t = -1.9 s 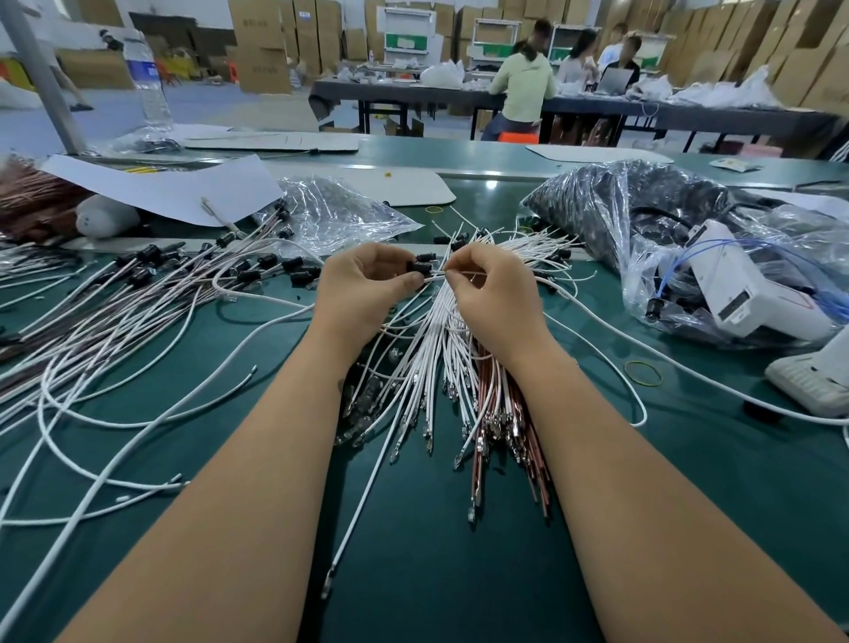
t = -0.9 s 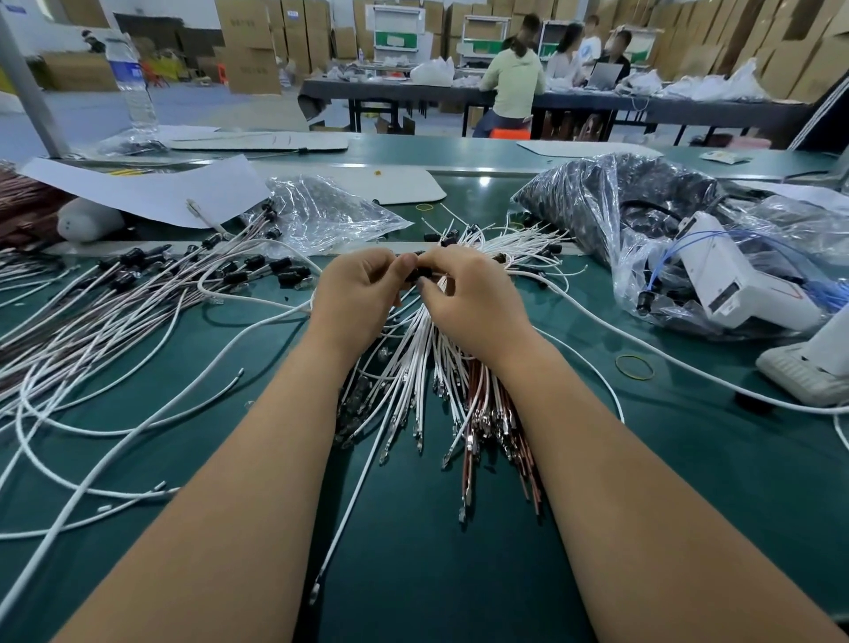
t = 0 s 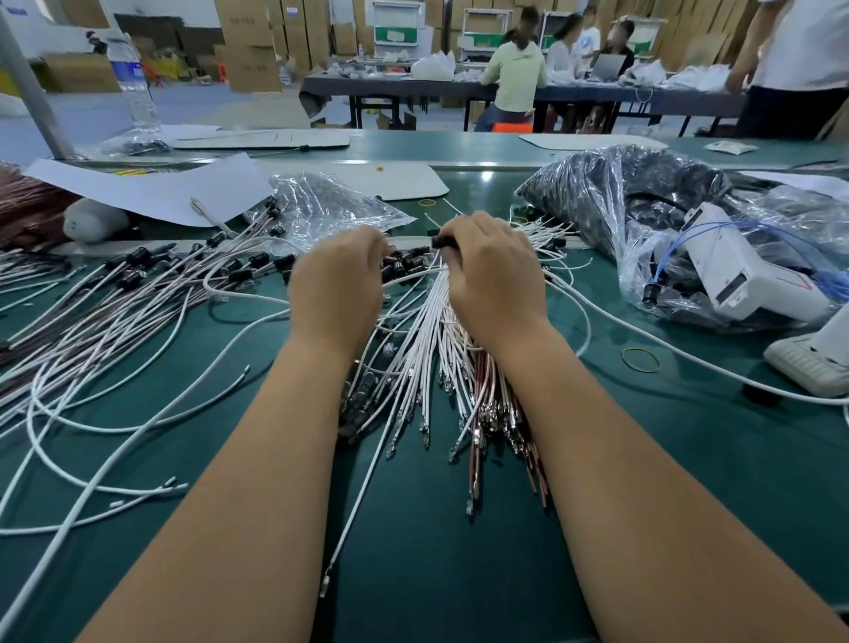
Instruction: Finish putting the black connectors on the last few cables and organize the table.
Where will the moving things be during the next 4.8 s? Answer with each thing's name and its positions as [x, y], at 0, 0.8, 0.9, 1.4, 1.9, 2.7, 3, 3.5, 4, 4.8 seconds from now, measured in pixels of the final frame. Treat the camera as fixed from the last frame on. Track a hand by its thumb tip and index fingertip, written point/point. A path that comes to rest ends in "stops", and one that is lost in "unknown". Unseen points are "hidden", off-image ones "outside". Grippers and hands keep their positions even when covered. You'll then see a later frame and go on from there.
black cylindrical connector: [443, 241] [443, 244] [437, 247] [432, 255] [424, 260] [414, 247] [416, 251] [433, 253] stops
white wire with metal terminal: [411, 253] [269, 292] [269, 291] [208, 361] [199, 370] [196, 370] [197, 368] [183, 353] [179, 359] [188, 360]
left hand: [374, 233]/[378, 247] [394, 250]/[402, 228] [406, 248]/[416, 240] [381, 250]/[400, 236] [409, 255]/[413, 259] [399, 253]/[402, 247] [401, 255]/[406, 251] [419, 262]/[418, 257] [422, 258]/[422, 258] [424, 257]/[431, 245]
right hand: [449, 247]/[444, 239] [451, 247]/[443, 242] [443, 253]/[434, 243] [437, 257]/[426, 248] [428, 264]/[416, 254] [450, 236]/[449, 229] [453, 236]/[450, 238] [452, 237]/[448, 241] [446, 239]/[443, 239] [439, 252]/[435, 245]

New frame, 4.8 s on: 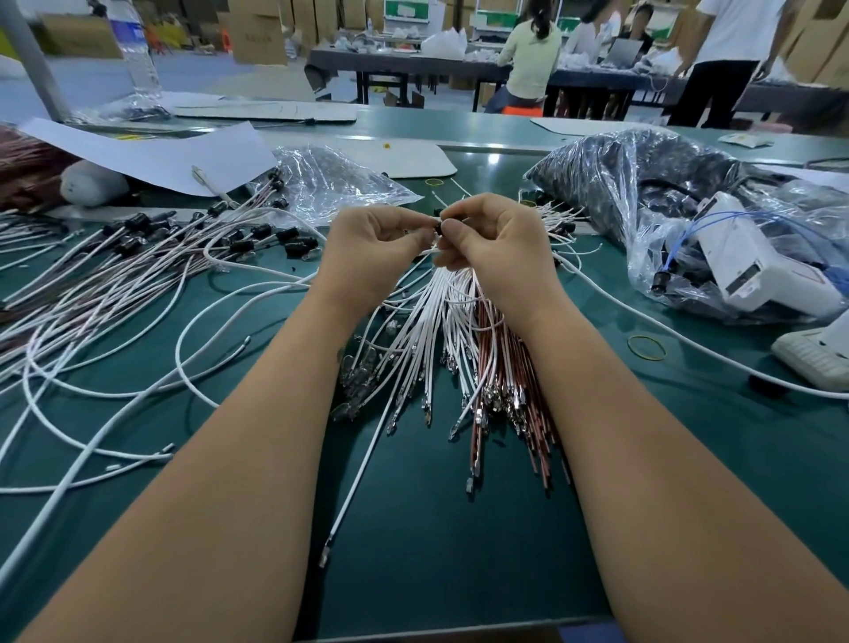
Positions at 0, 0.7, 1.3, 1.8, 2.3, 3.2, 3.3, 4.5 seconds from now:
black cylindrical connector: [438, 227] [411, 221] [422, 215] [415, 197] [420, 207] [433, 241] [438, 234] [424, 248]
white wire with metal terminal: [187, 327] [159, 319] [172, 327] [180, 327] [176, 330] [180, 335] [184, 337] [171, 329]
brown wire with metal terminal: hidden hidden [509, 249] [476, 218] [492, 213] [451, 239] [455, 230] [573, 315]
left hand: [432, 233]/[439, 221] [398, 226]/[402, 221] [408, 228]/[413, 221] [407, 220]/[418, 217] [394, 227]/[407, 207] [422, 242]/[431, 239] [427, 236]/[434, 235] [411, 252]/[413, 244]
right hand: [447, 229]/[442, 221] [527, 283]/[542, 291] [502, 262]/[494, 270] [503, 233]/[483, 227] [529, 232]/[496, 211] [445, 245]/[439, 238] [448, 238]/[441, 234] [470, 233]/[444, 220]

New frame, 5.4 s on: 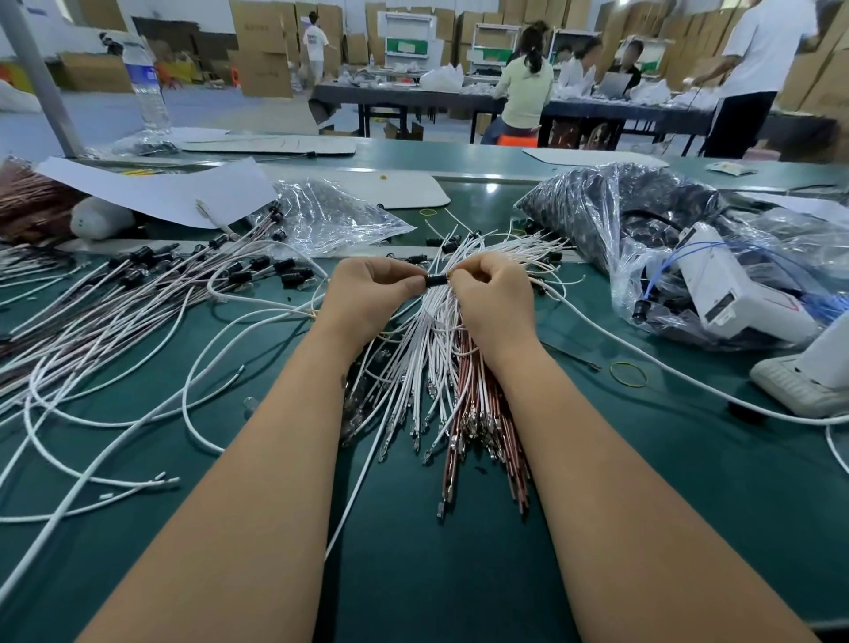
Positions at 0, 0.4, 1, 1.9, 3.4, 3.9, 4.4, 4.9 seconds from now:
black cylindrical connector: [435, 280] [435, 271] [430, 270] [445, 266] [438, 269] [436, 264] [431, 271] [318, 207]
white wire with metal terminal: [196, 361] [198, 360] [197, 361] [218, 359] [213, 364] [211, 363] [210, 362] [194, 362]
brown wire with metal terminal: [564, 353] [565, 352] [545, 329] [400, 273] hidden hidden hidden [324, 231]
bundle of white and brown wires: [448, 345] [448, 345] [448, 345] [448, 345] [448, 345] [448, 345] [448, 345] [430, 370]
left hand: [420, 282]/[426, 273] [419, 272]/[423, 267] [411, 276]/[429, 263] [368, 270]/[372, 278] [428, 284]/[429, 287] [423, 277]/[421, 280] [415, 281]/[427, 275] [330, 233]/[335, 227]
right hand: [456, 271]/[447, 276] [473, 268]/[453, 253] [433, 271]/[427, 267] [448, 264]/[443, 263] [455, 267]/[452, 262] [453, 273]/[442, 267] [432, 280]/[431, 266] [362, 318]/[356, 322]

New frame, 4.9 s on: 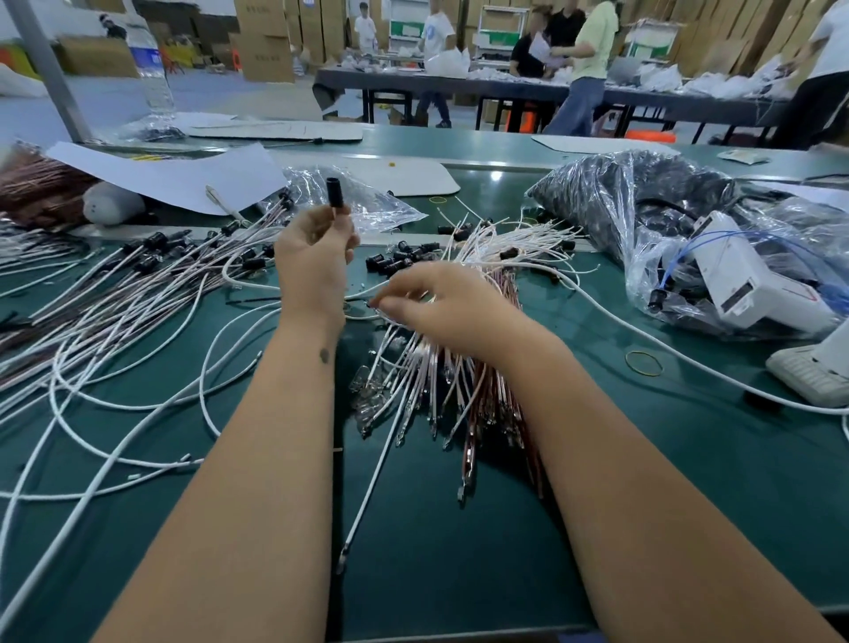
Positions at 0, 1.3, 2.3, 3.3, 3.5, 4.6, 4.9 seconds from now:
black cylindrical connector: [334, 192] [346, 202] [391, 208] [359, 201] [294, 189] [415, 259] [416, 248]
white wire with metal terminal: [212, 347] [215, 350] [230, 345] [232, 356] [229, 364] [225, 344] [222, 345]
brown wire with metal terminal: [340, 216] [348, 226] hidden [357, 231] [349, 238] [307, 271] [303, 271]
bundle of white and brown wires: [454, 355] [567, 319] [567, 319] [567, 319] [567, 319] [594, 320] [590, 315]
left hand: [346, 218]/[352, 213] [355, 231]/[357, 219] [384, 227]/[390, 226] [385, 206]/[391, 237] [309, 214]/[341, 210] [407, 257]/[412, 268] [406, 255]/[409, 262]
right hand: [379, 304]/[372, 308] [364, 338]/[340, 324] [393, 302]/[396, 284] [437, 230]/[453, 243] [391, 257]/[396, 241] [569, 249]/[548, 265] [462, 225]/[447, 233]

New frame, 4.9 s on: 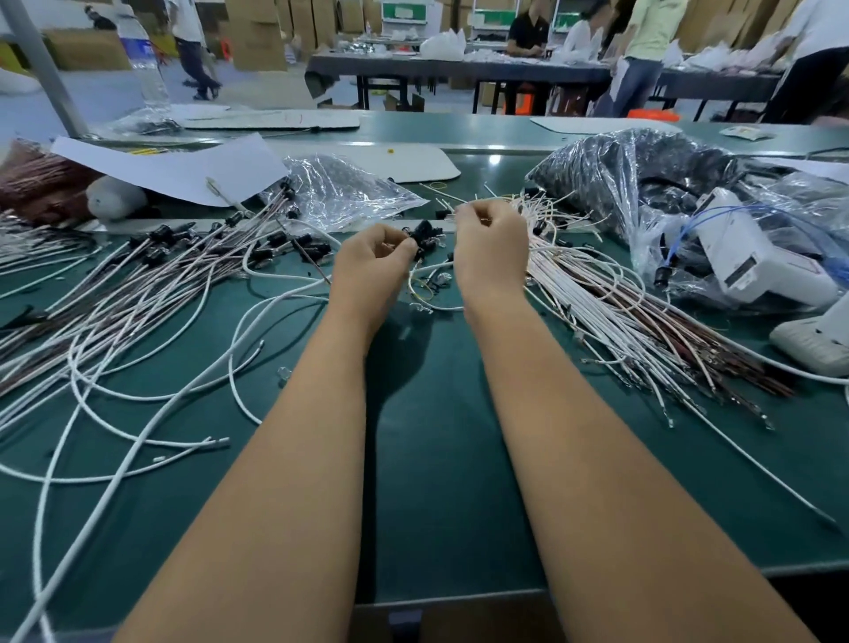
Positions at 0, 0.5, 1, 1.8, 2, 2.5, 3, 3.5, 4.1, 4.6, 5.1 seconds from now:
black cylindrical connector: [421, 233] [426, 244] [430, 246] [433, 250] [439, 249] [437, 252] [431, 248] [434, 237] [430, 236] [434, 242] [436, 248]
white wire with metal terminal: [235, 334] [231, 333] [231, 332] [235, 335] [239, 335] [239, 339] [242, 347] [249, 350] [241, 342] stops
left hand: [411, 241]/[414, 248] [414, 250]/[424, 257] [415, 251]/[425, 261] [418, 245]/[418, 250] [424, 245]/[422, 248] [423, 251]/[426, 253] [419, 245]/[426, 252] [419, 239]/[428, 248] [420, 244]/[423, 247] [424, 250]/[428, 247] [423, 255]/[428, 253]
right hand: [466, 209]/[451, 217] [469, 231]/[456, 226] [460, 231]/[448, 230] [450, 247]/[450, 250] [458, 240]/[452, 251] [451, 241]/[450, 249] [444, 236]/[443, 243] [455, 216]/[450, 221] [468, 207]/[457, 216] [456, 225]/[457, 236] [454, 231]/[460, 246]

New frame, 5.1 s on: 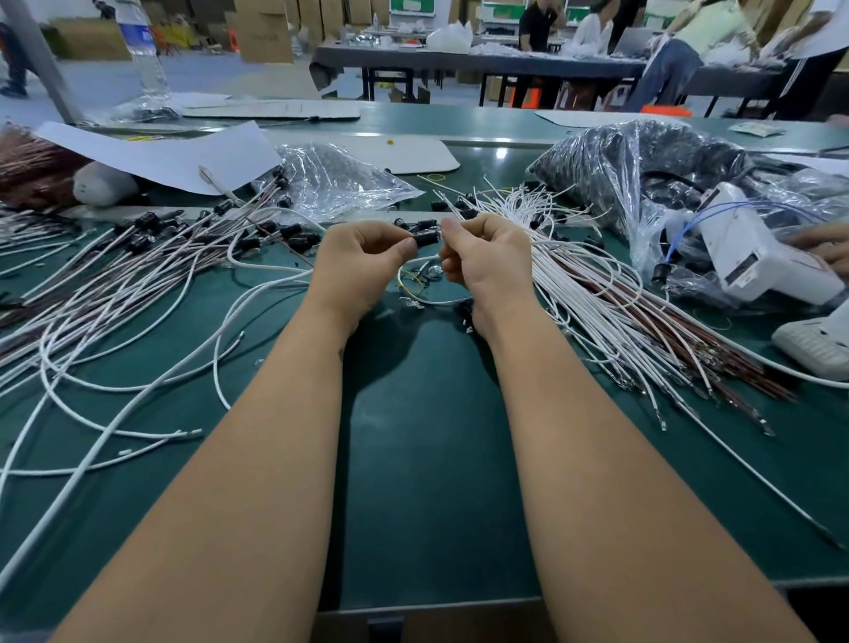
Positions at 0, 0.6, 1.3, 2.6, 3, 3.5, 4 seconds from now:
black cylindrical connector: [426, 239] [426, 246] [433, 225] [465, 224] [465, 230] [551, 207] [236, 82]
white wire with metal terminal: [219, 338] [219, 338] [233, 331] [263, 328] [268, 325] [354, 371] outside
brown wire with metal terminal: hidden [301, 256] [307, 258] [339, 285] [328, 282] [457, 209] [173, 14]
left hand: [413, 245]/[417, 243] [413, 249]/[417, 254] [421, 233]/[430, 241] [466, 241]/[475, 240] [455, 239]/[468, 228] [402, 221]/[389, 252] outside/[95, 16]
right hand: [445, 221]/[451, 236] [439, 231]/[444, 246] [482, 208]/[442, 218] [469, 198]/[444, 223] [464, 200]/[456, 224] [554, 197]/[542, 191] [411, 206]/[387, 212]

